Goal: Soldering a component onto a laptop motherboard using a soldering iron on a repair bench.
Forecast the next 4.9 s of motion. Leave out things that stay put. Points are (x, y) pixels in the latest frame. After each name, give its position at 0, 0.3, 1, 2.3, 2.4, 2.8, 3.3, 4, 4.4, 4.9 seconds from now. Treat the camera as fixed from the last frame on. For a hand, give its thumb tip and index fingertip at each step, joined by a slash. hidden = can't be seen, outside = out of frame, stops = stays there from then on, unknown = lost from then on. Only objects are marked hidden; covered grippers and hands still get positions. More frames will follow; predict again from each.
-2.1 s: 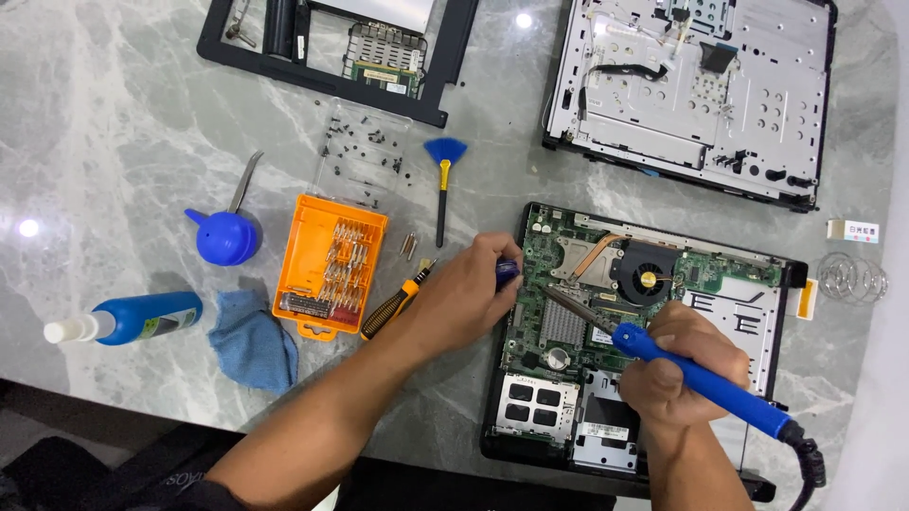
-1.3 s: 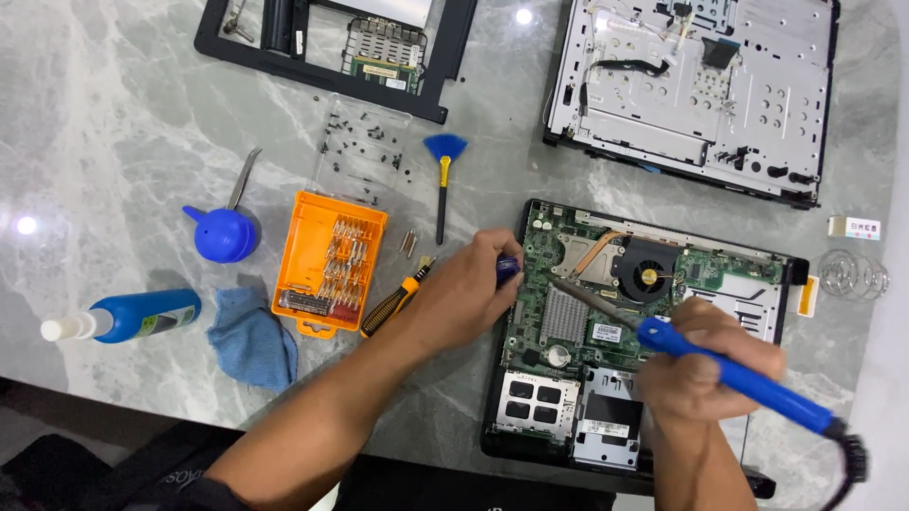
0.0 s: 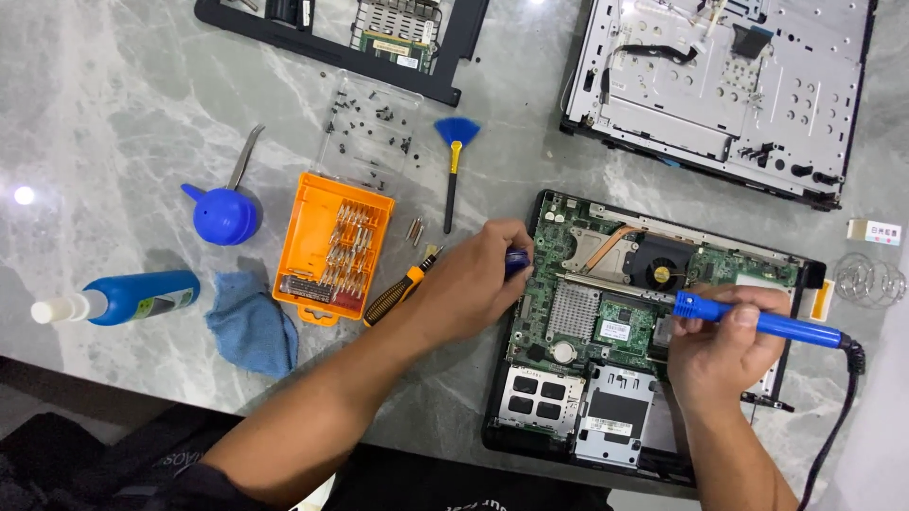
blue soldering iron: (713, 312) (713, 314) (714, 316) (703, 345) stops
right hand: (743, 306)/(730, 304) (742, 307)/(731, 306) (744, 311)/(733, 310) (726, 370)/(720, 340) (725, 370)/(724, 339) (725, 371)/(720, 337) (717, 366)/(719, 335) (724, 369)/(720, 334) (726, 369)/(724, 335) (722, 373)/(716, 335)

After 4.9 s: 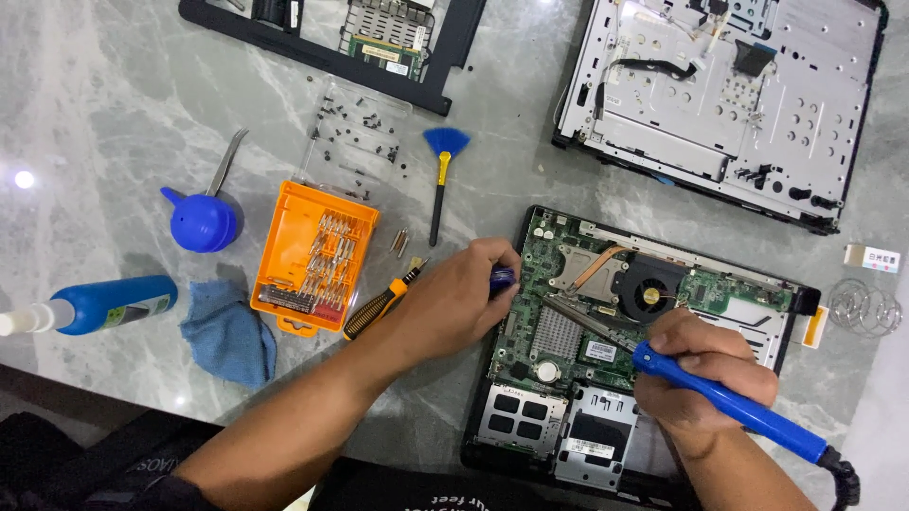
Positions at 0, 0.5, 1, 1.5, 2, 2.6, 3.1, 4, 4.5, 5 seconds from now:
blue soldering iron: (682, 375) (728, 395) (737, 428) (681, 414) (671, 398) (673, 393) (676, 389) (676, 386) (672, 386) (638, 403)
right hand: (700, 411)/(698, 368) (759, 417)/(760, 388) (772, 475)/(774, 417) (700, 449)/(713, 402) (689, 429)/(700, 385) (694, 419)/(701, 378) (701, 418)/(703, 380) (696, 412)/(703, 376) (681, 406)/(697, 371) (634, 431)/(649, 386)

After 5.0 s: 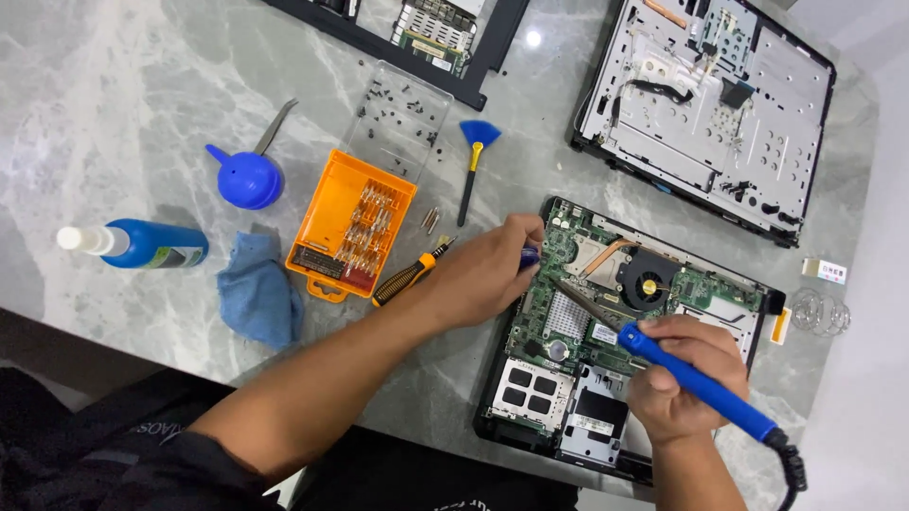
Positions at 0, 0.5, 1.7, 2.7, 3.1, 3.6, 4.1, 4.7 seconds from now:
blue soldering iron: (659, 358) (660, 358) (676, 351) stops
right hand: (659, 377)/(665, 347) (660, 375)/(667, 348) (683, 368)/(683, 337) (689, 368)/(697, 335) (692, 369)/(698, 338) (695, 368)/(699, 337) (691, 368)/(701, 338) (688, 363)/(696, 334)

